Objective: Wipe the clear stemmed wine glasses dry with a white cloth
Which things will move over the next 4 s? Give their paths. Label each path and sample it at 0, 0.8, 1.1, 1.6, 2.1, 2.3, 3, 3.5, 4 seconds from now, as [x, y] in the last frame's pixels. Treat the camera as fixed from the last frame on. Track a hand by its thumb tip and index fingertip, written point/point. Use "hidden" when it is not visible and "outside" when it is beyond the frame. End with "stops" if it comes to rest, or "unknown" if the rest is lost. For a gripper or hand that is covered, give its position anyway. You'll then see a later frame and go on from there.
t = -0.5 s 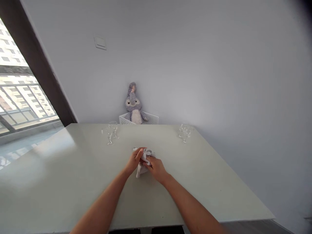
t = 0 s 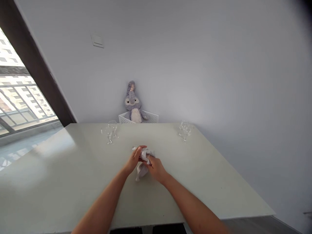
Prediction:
white cloth: [143, 163] [147, 161] [150, 160] [160, 153] [159, 162] [159, 158] [148, 156] [155, 173] [145, 154]
clear stemmed wine glass: [142, 153] [144, 151] [146, 151] [144, 149] [151, 158] [154, 153] [152, 145] [143, 152] [138, 151]
left hand: [141, 149]/[146, 146] [147, 154]/[148, 146] [145, 154]/[146, 148] [141, 153]/[141, 150] [148, 161]/[150, 158] [149, 158]/[150, 151] [147, 153]/[146, 146] [142, 156]/[146, 146] [141, 148]/[136, 146]
right hand: [145, 162]/[144, 157] [151, 154]/[149, 151] [151, 155]/[151, 154] [162, 149]/[160, 147] [155, 151]/[153, 155] [163, 144]/[159, 149] [151, 153]/[150, 152] [150, 167]/[150, 165] [151, 155]/[148, 149]

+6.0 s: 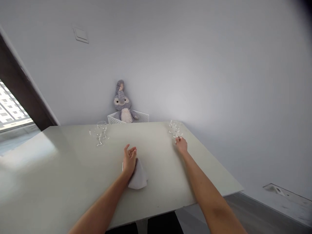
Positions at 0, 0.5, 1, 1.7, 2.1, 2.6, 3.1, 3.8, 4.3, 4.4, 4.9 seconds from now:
white cloth: [138, 175] [138, 175] [135, 175] [143, 159] [154, 149] [140, 160] [139, 161] [137, 161] [139, 158] [140, 157] [143, 155]
clear stemmed wine glass: [98, 136] [98, 136] [100, 139] [115, 134] [134, 142] [138, 145] [139, 145] [139, 147] [139, 148] [141, 147] [142, 147]
left hand: [136, 150]/[130, 145] [129, 150]/[124, 146] [98, 145]/[96, 147] [109, 135]/[112, 138] [132, 143]/[130, 141] [141, 148]/[137, 142] [140, 149]/[141, 142] unknown
right hand: [178, 139]/[176, 139] [181, 141]/[180, 141] [134, 163]/[137, 159] [149, 144]/[148, 144] [154, 143]/[152, 142] [142, 152]/[140, 146] [141, 156]/[140, 147] [140, 155]/[139, 152] [140, 156]/[139, 151] [144, 150]/[141, 149] [143, 152]/[143, 151]

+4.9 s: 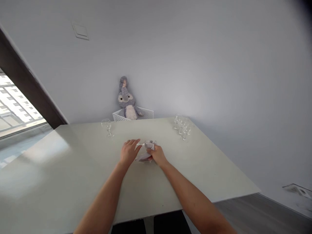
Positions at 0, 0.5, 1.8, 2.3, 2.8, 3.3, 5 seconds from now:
white cloth: [147, 153] [155, 150] [151, 151] [145, 165] [142, 167] [142, 184] [139, 172]
clear stemmed wine glass: [145, 145] [146, 146] [150, 140] [140, 144] [132, 142] [154, 145] [189, 139]
left hand: [141, 146]/[140, 141] [139, 149]/[140, 146] [147, 147]/[146, 141] [136, 143]/[143, 142] [140, 144]/[132, 136] [157, 160]/[149, 140] unknown
right hand: [146, 150]/[146, 148] [159, 147]/[156, 146] [148, 146]/[148, 146] [146, 157]/[143, 158] [141, 154]/[141, 161] [152, 145]/[153, 146] [143, 153]/[142, 155]

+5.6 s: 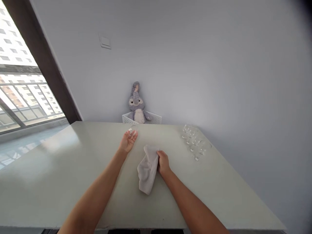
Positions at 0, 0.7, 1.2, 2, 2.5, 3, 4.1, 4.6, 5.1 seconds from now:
white cloth: [148, 169] [149, 159] [148, 157] [146, 163] [148, 159] [153, 166] [156, 151] [155, 161] [155, 157]
clear stemmed wine glass: [131, 129] [147, 148] [145, 150] [145, 150] [147, 151] [153, 153] [154, 148] [155, 146] [144, 147]
left hand: [128, 132]/[129, 132] [151, 152]/[149, 145] [147, 147]/[150, 145] [146, 148]/[149, 143] [146, 147]/[151, 146] [149, 156]/[150, 149] [149, 153]/[150, 144] [152, 151]/[152, 144] [146, 146]/[142, 139]
right hand: [158, 152]/[159, 155] [148, 158]/[147, 151] [147, 161]/[146, 155] [148, 158]/[147, 156] [147, 161]/[146, 155] [156, 155]/[154, 156] [162, 148]/[157, 147] [152, 154]/[151, 155] [158, 150]/[155, 153]

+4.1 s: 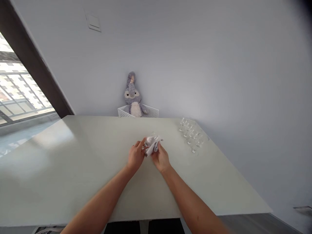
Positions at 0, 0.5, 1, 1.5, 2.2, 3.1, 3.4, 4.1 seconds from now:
white cloth: [153, 146] [151, 156] [152, 151] [146, 166] [152, 165] [152, 165] [153, 170] [178, 162]
clear stemmed wine glass: [150, 142] [152, 140] [140, 142] [138, 143] [173, 139] [202, 156] [201, 153] [201, 153]
left hand: [146, 148]/[146, 138] [148, 146]/[148, 138] [142, 140]/[138, 134] [145, 148]/[132, 135] [156, 162]/[154, 143] [146, 148]/[146, 142] [151, 156]/[153, 145] [144, 145]/[142, 138]
right hand: [159, 142]/[154, 141] [148, 148]/[148, 150] [155, 144]/[152, 147] [147, 150]/[144, 160] [165, 143]/[165, 141] [200, 163]/[201, 164] [162, 161]/[165, 167] [178, 155]/[178, 157]

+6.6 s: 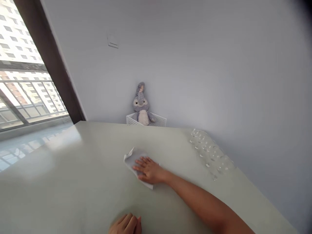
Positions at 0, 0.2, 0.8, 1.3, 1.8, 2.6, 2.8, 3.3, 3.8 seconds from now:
white cloth: [138, 168] [146, 141] [127, 136] [92, 183] [161, 213] [170, 207] stops
clear stemmed wine glass: [220, 164] [220, 164] [220, 164] [220, 164] [220, 164] [220, 164] [220, 164] [211, 159] [165, 154]
clear stemmed wine glass: [216, 170] [216, 170] [216, 170] [216, 170] [216, 170] [202, 161] [181, 158] [162, 154] [134, 138]
right hand: [139, 177]/[135, 167] [144, 145]/[143, 139] [122, 140]/[123, 135] [85, 205]/[81, 191] outside/[158, 219] [198, 172]/[196, 165] [197, 173]/[194, 164] [202, 163]/[204, 158] [161, 158]/[160, 156]

